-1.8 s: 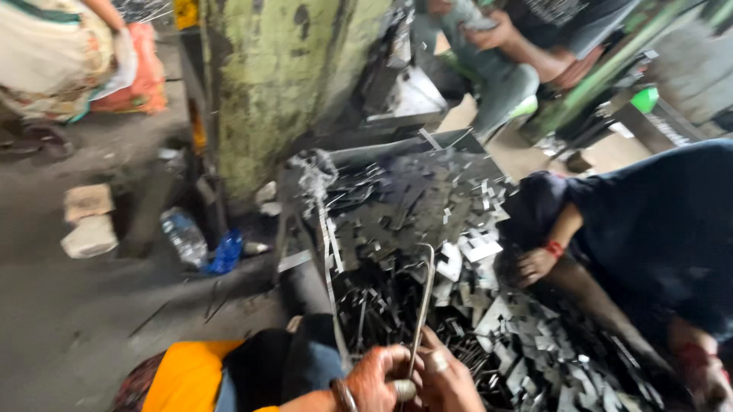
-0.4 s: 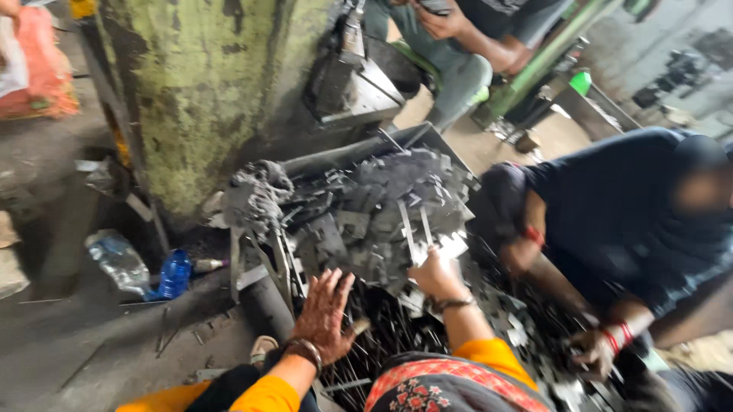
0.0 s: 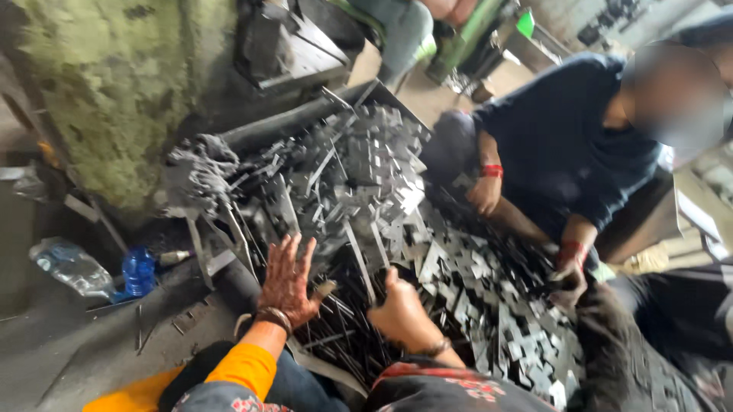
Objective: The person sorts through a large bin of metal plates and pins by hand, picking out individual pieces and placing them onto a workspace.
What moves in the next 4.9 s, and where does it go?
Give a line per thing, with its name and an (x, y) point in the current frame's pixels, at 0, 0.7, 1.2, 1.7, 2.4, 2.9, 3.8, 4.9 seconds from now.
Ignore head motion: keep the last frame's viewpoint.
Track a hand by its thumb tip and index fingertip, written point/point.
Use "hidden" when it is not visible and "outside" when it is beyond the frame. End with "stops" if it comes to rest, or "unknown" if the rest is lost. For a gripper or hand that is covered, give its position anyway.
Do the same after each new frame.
U-shaped bent metal rod: (371, 269) (457, 300) (425, 304) (428, 359) (346, 234) stops
notched steel hinge plate: hidden hidden hidden (369, 330) (362, 317) (393, 285) (375, 308) (386, 286)
notched steel hinge plate: hidden hidden hidden hidden hidden (467, 368) (532, 362) (491, 365)
left hand: (334, 285)/(312, 237) (323, 272)/(308, 237) (321, 271)/(305, 237) (322, 266)/(311, 234) (364, 337)/(345, 302) (362, 278)/(365, 266) (365, 321)/(364, 315) (384, 272)/(392, 262)
right hand: (377, 309)/(395, 265) (445, 321)/(465, 297) (440, 347)/(446, 313) outside/(453, 375) (472, 362)/(474, 311) (456, 391)/(437, 366) (534, 404)/(534, 366) (489, 395)/(487, 365)

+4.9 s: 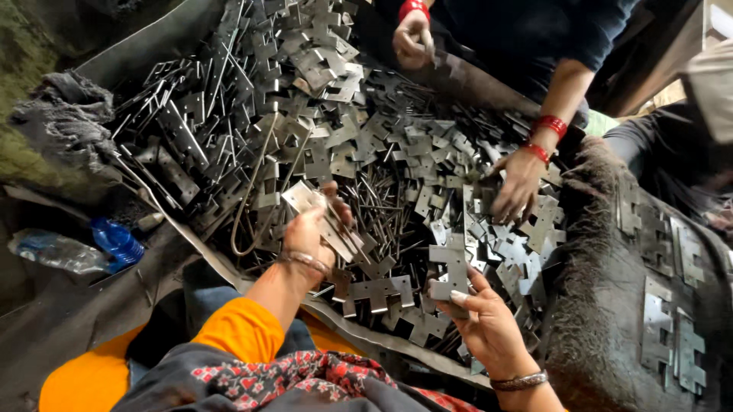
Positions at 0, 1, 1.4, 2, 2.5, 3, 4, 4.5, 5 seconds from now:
notched steel hinge plate: (323, 220) (663, 273) (625, 221) hidden hidden hidden hidden hidden hidden
notched steel hinge plate: (450, 270) (661, 279) (619, 220) hidden hidden hidden hidden hidden hidden
notched steel hinge plate: hidden (324, 256) (328, 236) (306, 276) (256, 231) (353, 273) (666, 295) hidden hidden
notched steel hinge plate: hidden hidden (465, 266) (451, 264) (462, 262) (368, 298) (667, 303) hidden hidden
notched steel hinge plate: (378, 293) (378, 293) (378, 293) (378, 293) (378, 293) (378, 293) (378, 293) (398, 314) (410, 322)
notched steel hinge plate: hidden hidden hidden (351, 235) (351, 235) (351, 235) (351, 235) (346, 230) (359, 256)
left hand: (331, 202)/(336, 189) (319, 263)/(342, 250) (308, 210)/(305, 208) (314, 293)/(306, 282) (273, 215)/(280, 204) (349, 258)/(369, 263) (348, 286)/(362, 269) (320, 246)/(313, 232) (347, 269)/(352, 263)
right hand: (460, 296)/(460, 265) (643, 299)/(657, 271) (470, 284)/(458, 255) (479, 264)/(481, 249) (484, 288)/(476, 267) (381, 326)/(371, 288) (659, 306)/(670, 294) (430, 319)/(412, 294) (437, 335)/(416, 325)

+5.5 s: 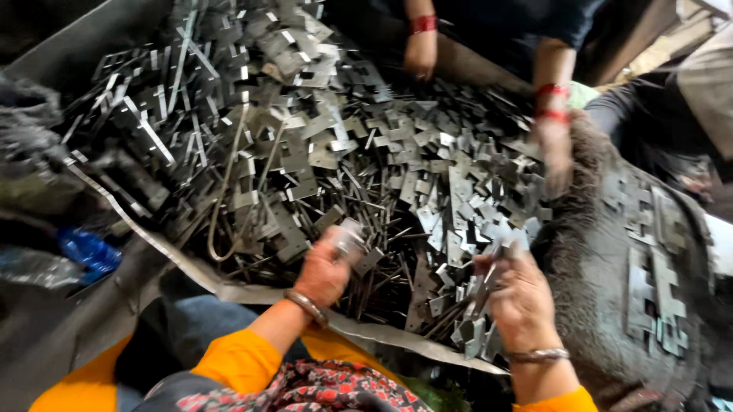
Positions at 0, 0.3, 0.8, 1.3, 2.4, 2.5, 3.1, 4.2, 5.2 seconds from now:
notched steel hinge plate: (495, 269) (433, 260) (553, 235) (640, 287) (640, 287) (640, 287) hidden hidden hidden
notched steel hinge plate: (349, 240) (361, 273) (555, 215) (640, 276) (640, 276) (640, 276) hidden hidden hidden
notched steel hinge plate: hidden hidden (355, 251) (393, 245) (336, 218) (326, 234) (356, 261) (609, 267) (609, 267)
notched steel hinge plate: hidden hidden hidden (458, 272) (467, 254) (487, 267) (357, 277) (623, 273) (623, 273)
notched steel hinge plate: hidden hidden hidden hidden hidden hidden hidden (475, 239) (430, 276)
left hand: (346, 252)/(352, 239) (359, 265)/(377, 244) (352, 242)/(327, 200) (380, 262)/(383, 242) (343, 225)/(348, 218) (330, 218)/(337, 212) (370, 268)/(392, 267) (303, 257)/(306, 227) (301, 272)/(312, 240)
right hand: (514, 243)/(501, 245) (436, 274)/(437, 237) (557, 260)/(566, 229) (471, 295)/(457, 271) (510, 256)/(501, 250) (510, 248)/(500, 245) (377, 300)/(359, 256) (471, 281)/(465, 244) (449, 266)/(444, 248)

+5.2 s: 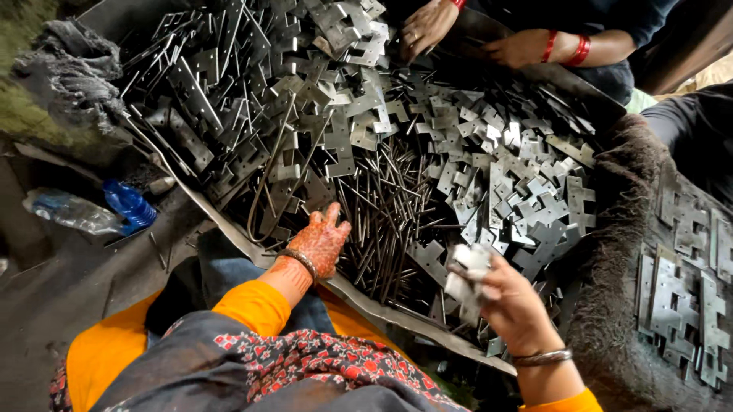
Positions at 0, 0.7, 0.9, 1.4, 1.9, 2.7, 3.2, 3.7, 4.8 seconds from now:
notched steel hinge plate: (321, 200) (309, 166) (356, 182) (396, 221) (424, 258) (723, 283) (723, 283) hidden hidden
notched steel hinge plate: (470, 278) (519, 239) (517, 265) (472, 259) (444, 274) outside outside hidden hidden
notched steel hinge plate: hidden hidden hidden hidden hidden (403, 251) (368, 258) (391, 226) (667, 317)
notched steel hinge plate: hidden hidden hidden hidden hidden hidden (451, 285) (490, 263) (684, 332)
left hand: (328, 257)/(342, 227) (335, 187)/(334, 152) (364, 200)/(369, 171) (417, 240)/(422, 224) (437, 286)/(433, 250) (396, 269)/(389, 254) (371, 261)/(379, 256) (383, 227)/(390, 229) (285, 182)/(289, 164)
right hand: (478, 271)/(474, 252) (536, 275)/(532, 264) (507, 279)/(512, 251) (480, 278)/(484, 252) (446, 298)/(437, 257) (550, 288)/(551, 271) (453, 286)/(446, 262) (506, 283)/(497, 259) (649, 335)/(678, 306)

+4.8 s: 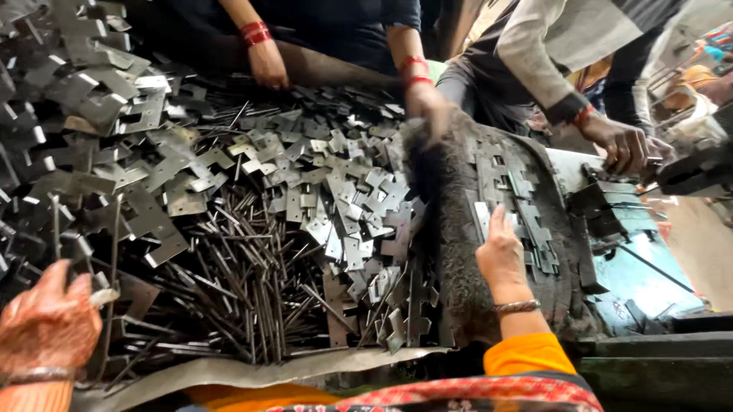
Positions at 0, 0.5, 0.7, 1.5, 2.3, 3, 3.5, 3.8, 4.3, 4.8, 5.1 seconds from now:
U-shaped bent metal rod: (86, 280) (86, 280) (86, 280) (86, 280) (62, 262) (37, 243) outside stops
notched steel hinge plate: (486, 223) (463, 233) (463, 233) (463, 233) (463, 233) (463, 233) (463, 233) (463, 233) (463, 233) (463, 233) hidden
notched steel hinge plate: (502, 227) (478, 231) (478, 231) (478, 231) (478, 231) (478, 231) (478, 231) (478, 231) (478, 231) (478, 231) hidden
notched steel hinge plate: (69, 280) (71, 283) (133, 293) (222, 281) (371, 220) hidden hidden hidden hidden hidden hidden
notched steel hinge plate: hidden (366, 313) (373, 315) (431, 234) (377, 228) hidden hidden hidden hidden hidden hidden
notched steel hinge plate: hidden hidden hidden hidden hidden hidden hidden hidden (114, 299) (170, 336) (252, 304)
notched steel hinge plate: hidden hidden hidden hidden hidden hidden hidden hidden (226, 240) (302, 267) (276, 324)
left hand: (91, 298)/(85, 276) outside/(38, 261) (182, 287)/(170, 259) (247, 283)/(251, 274) (254, 316)/(214, 269) (3, 282)/outside (108, 305)/(71, 293) (89, 313)/(72, 288) (106, 316)/(97, 298) (162, 342)/(177, 286) (264, 301)/(275, 286)
right hand: (490, 239)/(495, 207) (384, 346)/(360, 316) (401, 328)/(381, 332) (446, 212)/(443, 196) (386, 238)/(377, 217) (403, 257)/(398, 227) (387, 265)/(381, 252) (359, 219)/(352, 206) (257, 245)/(240, 240) (312, 292)/(302, 271) (294, 335)/(273, 303)

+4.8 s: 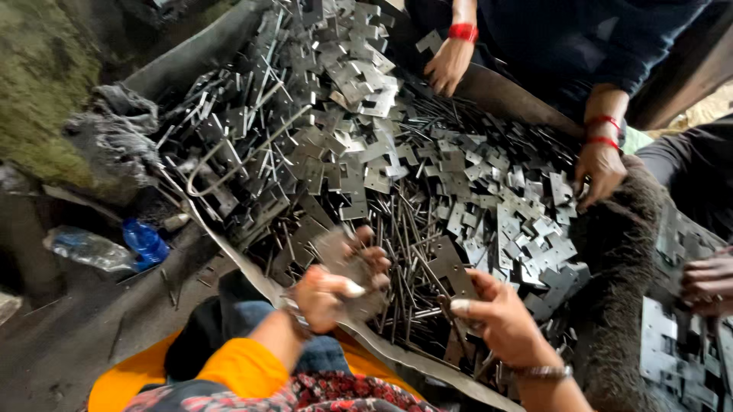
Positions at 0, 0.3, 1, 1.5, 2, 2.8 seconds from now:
notched steel hinge plate: (349, 272) (400, 283) (707, 322) hidden hidden hidden
notched steel hinge plate: (455, 278) (415, 312) (709, 332) hidden hidden hidden
notched steel hinge plate: hidden hidden (319, 224) (298, 239) (362, 267) (388, 291)
notched steel hinge plate: hidden hidden hidden (493, 294) (511, 285) (412, 301)
left hand: (346, 273)/(367, 239) (414, 287)/(421, 280) (320, 254)/(325, 246) (297, 214)/(305, 198) (366, 277)/(373, 273) (423, 329)/(425, 299)
right hand: (455, 304)/(450, 282) (424, 329)/(421, 293) (695, 341)/(710, 323) (480, 312)/(497, 279) (536, 303)/(538, 287) (423, 339)/(416, 305)

